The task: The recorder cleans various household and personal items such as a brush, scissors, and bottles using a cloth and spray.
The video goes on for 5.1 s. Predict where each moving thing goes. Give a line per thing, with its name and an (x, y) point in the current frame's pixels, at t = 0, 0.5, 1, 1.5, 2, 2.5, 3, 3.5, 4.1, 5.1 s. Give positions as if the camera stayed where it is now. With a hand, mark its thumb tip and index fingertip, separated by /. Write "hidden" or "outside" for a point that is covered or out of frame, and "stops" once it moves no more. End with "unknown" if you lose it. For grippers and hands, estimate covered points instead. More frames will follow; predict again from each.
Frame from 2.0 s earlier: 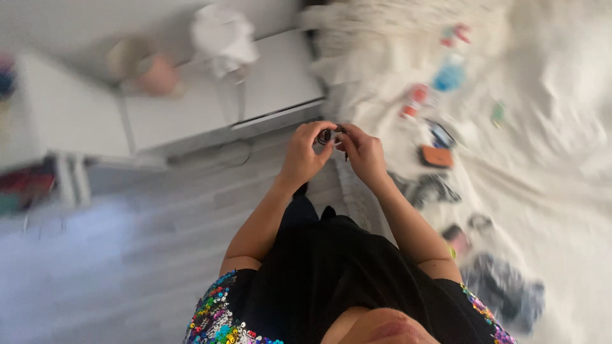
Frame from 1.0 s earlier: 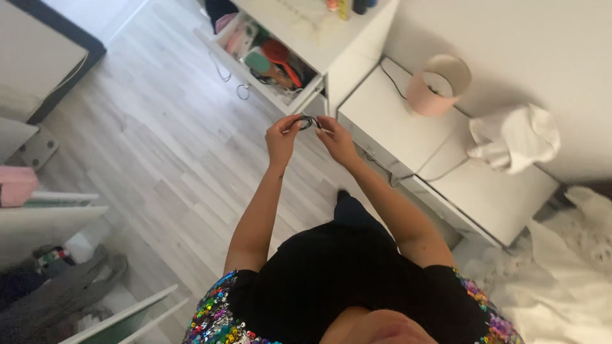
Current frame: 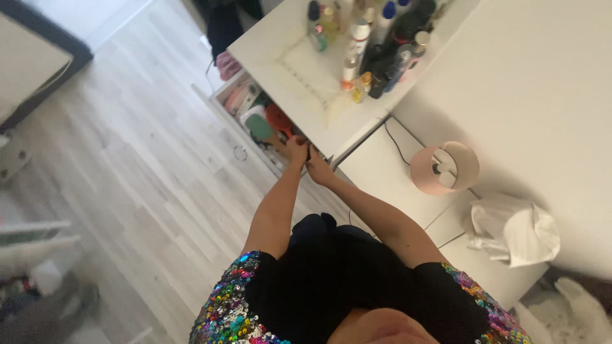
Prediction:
left hand: (309, 139)/(305, 136) (326, 137)/(322, 133) (473, 291)/(493, 299) outside outside outside outside outside outside outside
right hand: (307, 163)/(314, 142) (344, 161)/(343, 150) (470, 300)/(487, 296) outside outside outside outside outside outside outside

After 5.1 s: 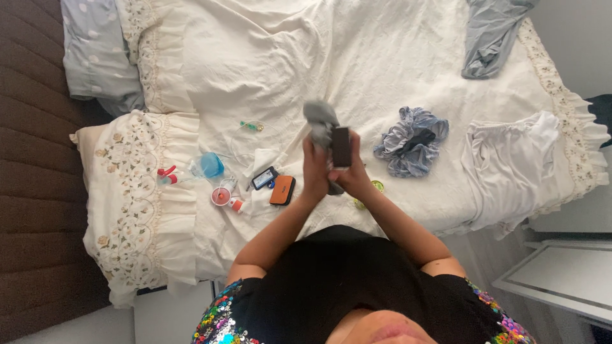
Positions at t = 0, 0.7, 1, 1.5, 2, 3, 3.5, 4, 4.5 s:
grey cleaning cloth: (321, 129) (315, 138) (308, 162) (311, 164) (310, 149) (312, 162) (279, 204) (327, 279) outside
pink perfume bottle with dark cap: (341, 149) (331, 154) (299, 153) (315, 162) (331, 150) (302, 190) (316, 205) (325, 331) outside
left hand: (324, 145)/(322, 128) (320, 156)/(320, 137) (284, 143)/(301, 128) (297, 145)/(287, 125) (311, 166)/(308, 147) (312, 151)/(318, 148) (236, 187)/(256, 171) (343, 295)/(318, 283) outside
right hand: (332, 179)/(345, 130) (323, 183)/(332, 133) (302, 180)/(312, 130) (305, 182)/(321, 143) (312, 180)/(329, 119) (286, 205)/(301, 163) (301, 221)/(305, 163) (336, 304)/(314, 272) outside

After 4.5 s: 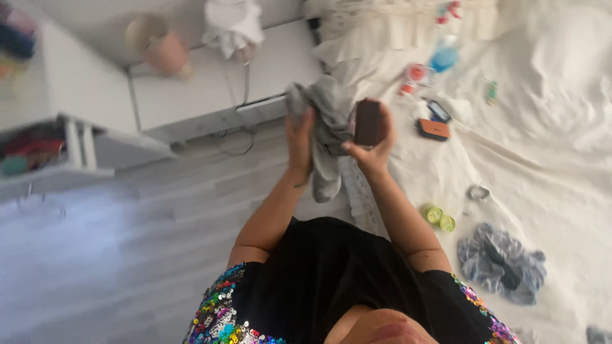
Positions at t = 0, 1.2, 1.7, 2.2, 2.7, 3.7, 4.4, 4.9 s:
grey cleaning cloth: (325, 134) (43, 173) (41, 115) (24, 104) (35, 114) (129, 70) (321, 151) (415, 132)
pink perfume bottle with dark cap: (367, 124) outside outside outside outside outside hidden hidden
left hand: (305, 111)/(309, 102) (31, 149)/outside (11, 93)/(4, 94) (4, 81)/outside (20, 84)/(7, 75) (124, 56)/(135, 40) (322, 145)/(329, 131) (410, 113)/(424, 109)
right hand: (344, 144)/(376, 103) (24, 134)/(27, 83) outside outside (13, 76)/(15, 61) (138, 54)/(144, 41) (333, 157)/(336, 148) (431, 150)/(434, 143)

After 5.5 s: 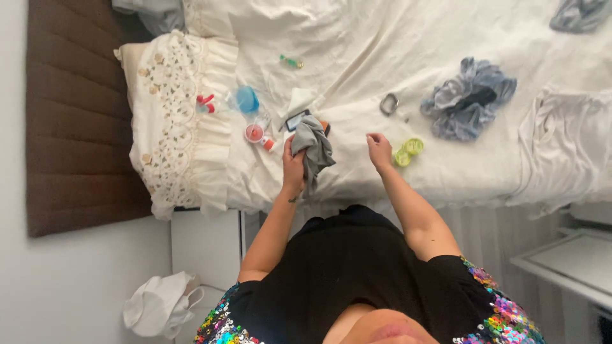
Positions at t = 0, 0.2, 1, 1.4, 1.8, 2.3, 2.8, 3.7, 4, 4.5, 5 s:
grey cleaning cloth: (313, 148) (328, 136) (337, 120) (350, 117) (363, 99) (345, 127) (328, 145) (337, 137) (367, 113) (342, 131) (327, 145)
small jar with lime green lid: (414, 147) (414, 147) (410, 147) (408, 147) (394, 135) (364, 111) (356, 134) (358, 136) hidden hidden hidden
small jar with lime green lid: (402, 159) (402, 159) (402, 159) (402, 159) (402, 159) (402, 159) (402, 159) (390, 144) (381, 138) (357, 122) (349, 131)
left hand: (304, 145)/(299, 133) (317, 129)/(314, 118) (329, 121)/(324, 108) (342, 116)/(339, 104) (365, 113)/(361, 83) (337, 100)/(343, 100) (320, 125)/(327, 127) (331, 121)/(338, 121) (363, 124)/(364, 96) (333, 105)/(335, 99) (324, 128)/(320, 123)
right hand: (368, 135)/(366, 134) (380, 126)/(384, 119) (403, 133)/(418, 127) (397, 146)/(421, 145) (349, 121)/(354, 104) (349, 128)/(361, 99) (348, 146)/(355, 125) (380, 149)/(397, 135) (352, 124)/(357, 105) (348, 131)/(359, 104) (339, 148)/(349, 120)

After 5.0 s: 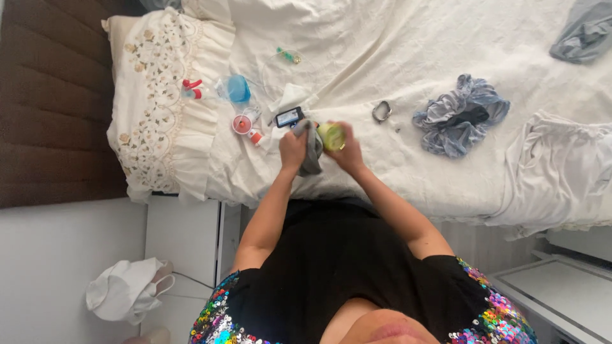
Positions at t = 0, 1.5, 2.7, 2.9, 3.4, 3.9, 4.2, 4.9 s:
grey cleaning cloth: (309, 148) (305, 168) outside outside outside outside outside outside
small jar with lime green lid: (332, 137) (320, 128) outside outside outside outside outside outside
left hand: (307, 130)/(305, 124) (305, 157)/(313, 129) outside outside outside outside outside outside
right hand: (320, 153)/(333, 125) (313, 142)/(322, 115) outside outside outside outside outside outside

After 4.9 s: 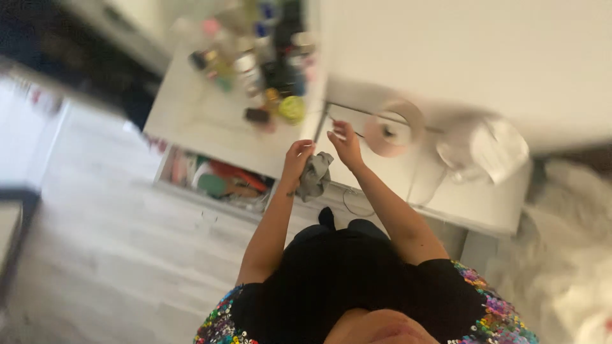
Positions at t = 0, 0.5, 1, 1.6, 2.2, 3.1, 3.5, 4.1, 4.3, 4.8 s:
grey cleaning cloth: (315, 176) (494, 249) outside outside outside outside outside outside outside outside
left hand: (314, 147)/(312, 142) (512, 254)/(518, 231) outside outside outside outside outside outside outside outside
right hand: (328, 134)/(339, 119) (518, 253)/(495, 231) outside outside outside outside outside outside outside outside

